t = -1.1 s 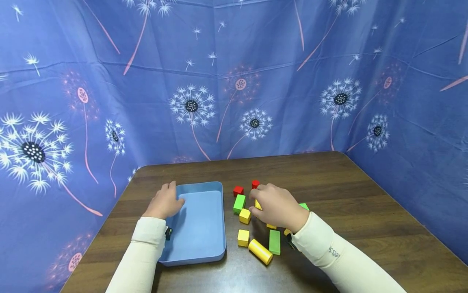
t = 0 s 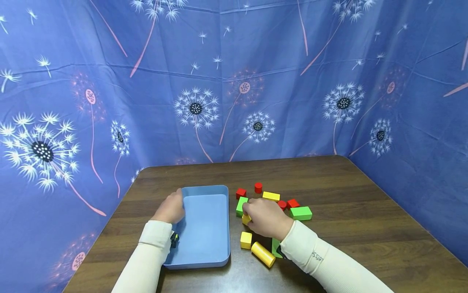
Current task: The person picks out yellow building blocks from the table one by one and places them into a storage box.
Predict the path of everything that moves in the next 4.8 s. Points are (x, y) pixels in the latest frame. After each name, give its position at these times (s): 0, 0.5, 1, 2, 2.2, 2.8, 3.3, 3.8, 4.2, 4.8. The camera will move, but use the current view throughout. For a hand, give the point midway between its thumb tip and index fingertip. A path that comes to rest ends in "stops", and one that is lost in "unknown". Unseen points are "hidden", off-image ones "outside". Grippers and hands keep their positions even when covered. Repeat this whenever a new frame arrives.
yellow cube block: (246, 219) (246, 219) (244, 214) (217, 220) (214, 224) (209, 231) (207, 238) stops
right hand: (252, 222) (252, 221) (250, 217) (222, 225) (218, 229) (213, 235) (212, 241) (214, 247) (214, 246) (226, 227)

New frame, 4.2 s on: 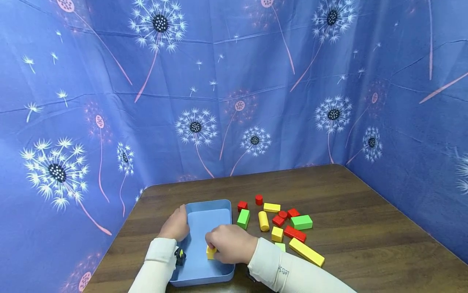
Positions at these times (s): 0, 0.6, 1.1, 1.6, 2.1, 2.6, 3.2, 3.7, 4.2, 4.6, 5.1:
yellow cylinder block: (263, 221) (263, 221) (263, 221) (263, 221) (263, 221) (265, 229) (265, 229) (265, 229) (263, 227) (248, 215) (238, 215)
right hand: (217, 256) (228, 236) (241, 231) (253, 224) (258, 222) (262, 224) (264, 228) (264, 228) (263, 224) (252, 217) (238, 218)

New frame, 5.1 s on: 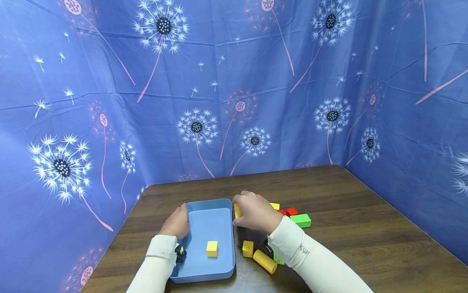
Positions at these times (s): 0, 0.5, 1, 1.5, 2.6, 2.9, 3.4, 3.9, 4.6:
yellow cylinder block: (238, 212) (228, 219) (222, 225) (221, 231) (221, 242) (221, 243) (222, 244) (227, 246) (227, 246)
right hand: (237, 215) (226, 223) (220, 230) (218, 236) (220, 251) (220, 252) (220, 253) (225, 232) (240, 216)

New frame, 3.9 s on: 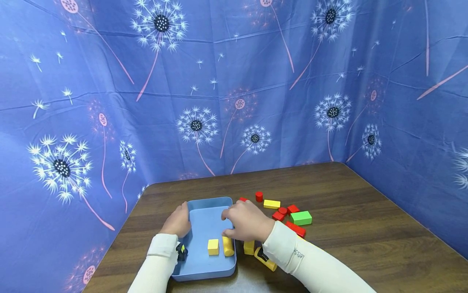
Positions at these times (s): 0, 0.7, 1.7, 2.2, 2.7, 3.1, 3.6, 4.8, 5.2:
yellow rectangular block: (272, 204) (272, 204) hidden hidden hidden hidden hidden (254, 201) (248, 201)
right hand: (226, 231) (241, 215) (259, 211) (266, 213) (267, 212) (268, 209) (270, 210) (258, 203) (251, 204)

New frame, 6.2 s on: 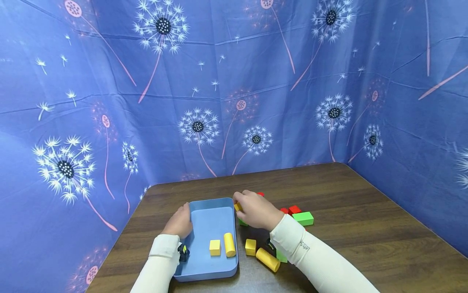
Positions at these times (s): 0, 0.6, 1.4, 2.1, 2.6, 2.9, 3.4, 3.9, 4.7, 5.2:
yellow rectangular block: (238, 208) (232, 217) (225, 224) (224, 233) (222, 240) (220, 242) (217, 243) (215, 247) stops
right hand: (239, 212) (231, 217) (225, 225) (224, 233) (226, 239) (228, 241) (226, 245) (224, 249) (224, 250) (222, 247)

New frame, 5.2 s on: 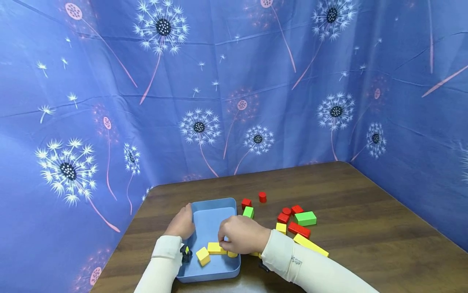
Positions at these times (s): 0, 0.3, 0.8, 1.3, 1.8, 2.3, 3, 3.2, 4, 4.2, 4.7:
right hand: (224, 248) (231, 244) (249, 239) (253, 237) (252, 235) (254, 237) (254, 238) (255, 238) (256, 241) (255, 242) (252, 246)

